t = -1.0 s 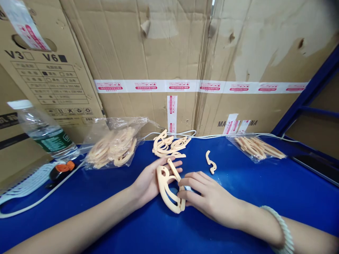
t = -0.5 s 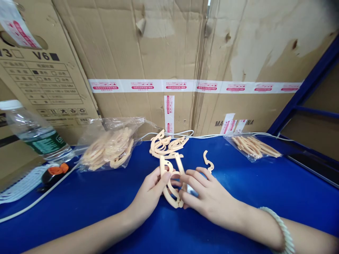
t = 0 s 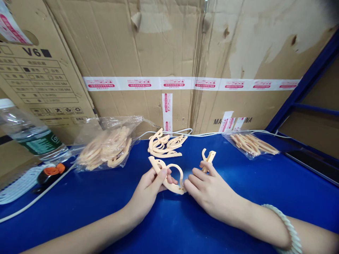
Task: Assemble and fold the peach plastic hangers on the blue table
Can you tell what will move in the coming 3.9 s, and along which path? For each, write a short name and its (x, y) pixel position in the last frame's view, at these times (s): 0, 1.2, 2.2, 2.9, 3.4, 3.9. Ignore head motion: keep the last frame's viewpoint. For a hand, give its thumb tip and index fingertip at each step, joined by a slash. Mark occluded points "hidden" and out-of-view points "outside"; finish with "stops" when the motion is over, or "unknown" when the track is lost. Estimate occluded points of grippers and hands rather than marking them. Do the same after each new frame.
peach folding hanger: (168, 181) (169, 185) (178, 189) (165, 189) (169, 183) (170, 182)
curved peach hanger arm: (208, 162) (198, 168) stops
left hand: (170, 168)/(171, 173) (177, 177)/(177, 166) (176, 190)/(170, 194) (171, 171)/(172, 181) (167, 164)/(165, 166) (163, 167)/(157, 150)
right hand: (190, 181)/(190, 189) (197, 186)/(181, 188) (182, 193)/(194, 206) (203, 163)/(196, 164) (218, 162)/(201, 164) (186, 195)/(189, 192)

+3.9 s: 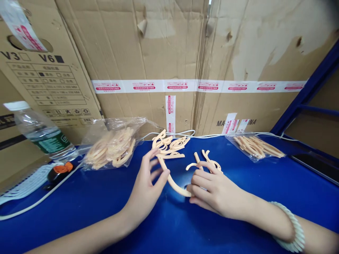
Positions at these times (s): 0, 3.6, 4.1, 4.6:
peach folding hanger: (173, 183) (163, 181) stops
peach hanger hook: (193, 168) (183, 168) (187, 174) (187, 174)
right hand: (189, 196)/(191, 193) (189, 189)/(183, 193) (189, 191)/(183, 195) (190, 193)/(183, 197)

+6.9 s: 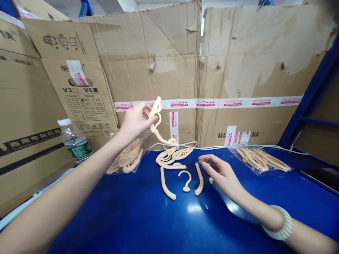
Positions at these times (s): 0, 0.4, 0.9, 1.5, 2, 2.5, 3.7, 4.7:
peach folding hanger: (158, 126) (170, 171) (178, 194) (171, 221) (170, 230) (173, 210) (163, 186) (177, 194)
curved peach hanger arm: hidden hidden hidden hidden hidden hidden (201, 168) (195, 176)
small peach hanger tip: hidden hidden hidden (204, 187) (226, 187) (211, 173) stops
left hand: (157, 119)/(154, 113) (171, 164)/(166, 154) (182, 191)/(175, 195) (185, 203)/(182, 221) (188, 204)/(187, 224) (180, 189)/(184, 184) (162, 171)/(163, 185) (181, 192)/(183, 181)
right hand: (202, 161)/(198, 160) (196, 184)/(195, 189) (193, 181)/(198, 178) (188, 197)/(187, 206) (203, 184)/(197, 193) (213, 171)/(208, 160) (201, 178)/(195, 182) (194, 204)/(183, 202)

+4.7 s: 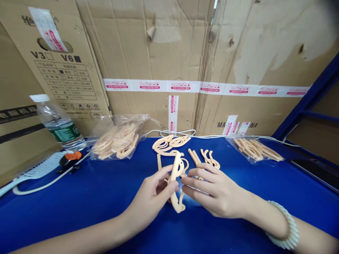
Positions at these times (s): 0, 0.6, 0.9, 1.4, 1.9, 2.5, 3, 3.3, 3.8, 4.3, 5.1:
peach folding hanger: (176, 182) (179, 180) (176, 191) (165, 203) (156, 187) (169, 192) (173, 186) (167, 184) (154, 172) stops
peach hanger hook: hidden hidden hidden hidden hidden hidden hidden (193, 171) (194, 157) (182, 164) (183, 161)
small peach hanger tip: hidden hidden (205, 203) (188, 186) (209, 159) (209, 159) hidden hidden hidden hidden hidden
left hand: (181, 181)/(183, 169) (174, 179)/(181, 176) (174, 187)/(181, 177) (173, 183)/(174, 187) (169, 161)/(169, 169) (171, 162)/(165, 167) (183, 193)/(183, 186) (183, 195)/(179, 198) (168, 188)/(169, 192) (155, 184)/(159, 189) (72, 165)/(73, 162)
right hand: (195, 192)/(183, 191) (193, 168)/(195, 167) (185, 182)/(184, 193) (190, 184)/(191, 196) (209, 158)/(205, 161) (185, 213)/(176, 199) (192, 192)/(186, 190) (188, 197)/(190, 199) (188, 179)/(186, 180) (185, 175)/(177, 175) (187, 176)/(178, 177)

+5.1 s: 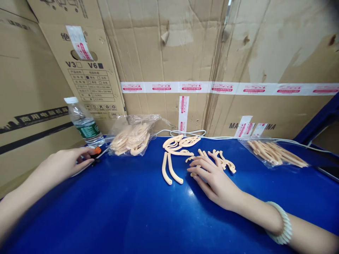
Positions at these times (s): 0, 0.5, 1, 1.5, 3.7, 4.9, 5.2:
peach folding hanger: hidden hidden hidden hidden hidden (183, 168) (187, 176)
small black clip: (96, 161) (104, 159) (110, 158) stops
left hand: (94, 157)/(95, 156) (92, 160)/(98, 160) (95, 147)/(90, 151) (113, 155)/(112, 156) unknown
right hand: (197, 174)/(188, 175) (198, 174)/(189, 177) (197, 175)/(189, 177) (198, 175)/(189, 178) (218, 149)/(213, 151) (208, 160)/(213, 158) (202, 169)/(204, 171)

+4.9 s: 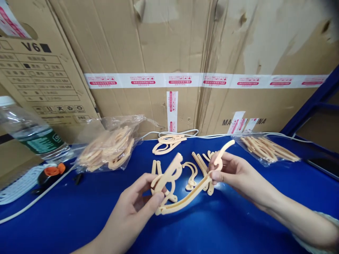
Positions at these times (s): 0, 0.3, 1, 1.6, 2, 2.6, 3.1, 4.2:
peach folding hanger: (177, 189) (183, 203) (180, 252) (160, 245) (171, 225) (171, 226) (169, 217) (177, 229)
curved peach hanger arm: hidden hidden hidden hidden hidden hidden (223, 183) (210, 169)
small peach hanger tip: hidden hidden (225, 211) (224, 166) (224, 170) stops
left hand: (166, 192)/(167, 189) (173, 223)/(174, 217) (189, 221)/(188, 240) (182, 204)/(187, 222) (171, 194)/(176, 187) (162, 178)/(176, 178) (173, 193)/(179, 205) (179, 207)/(187, 217)
right hand: (208, 175)/(213, 169) (201, 189)/(204, 190) (202, 213)/(194, 225) (224, 174)/(217, 178) (221, 164)/(215, 151) outside (207, 232)/(199, 233) (220, 182)/(213, 190)

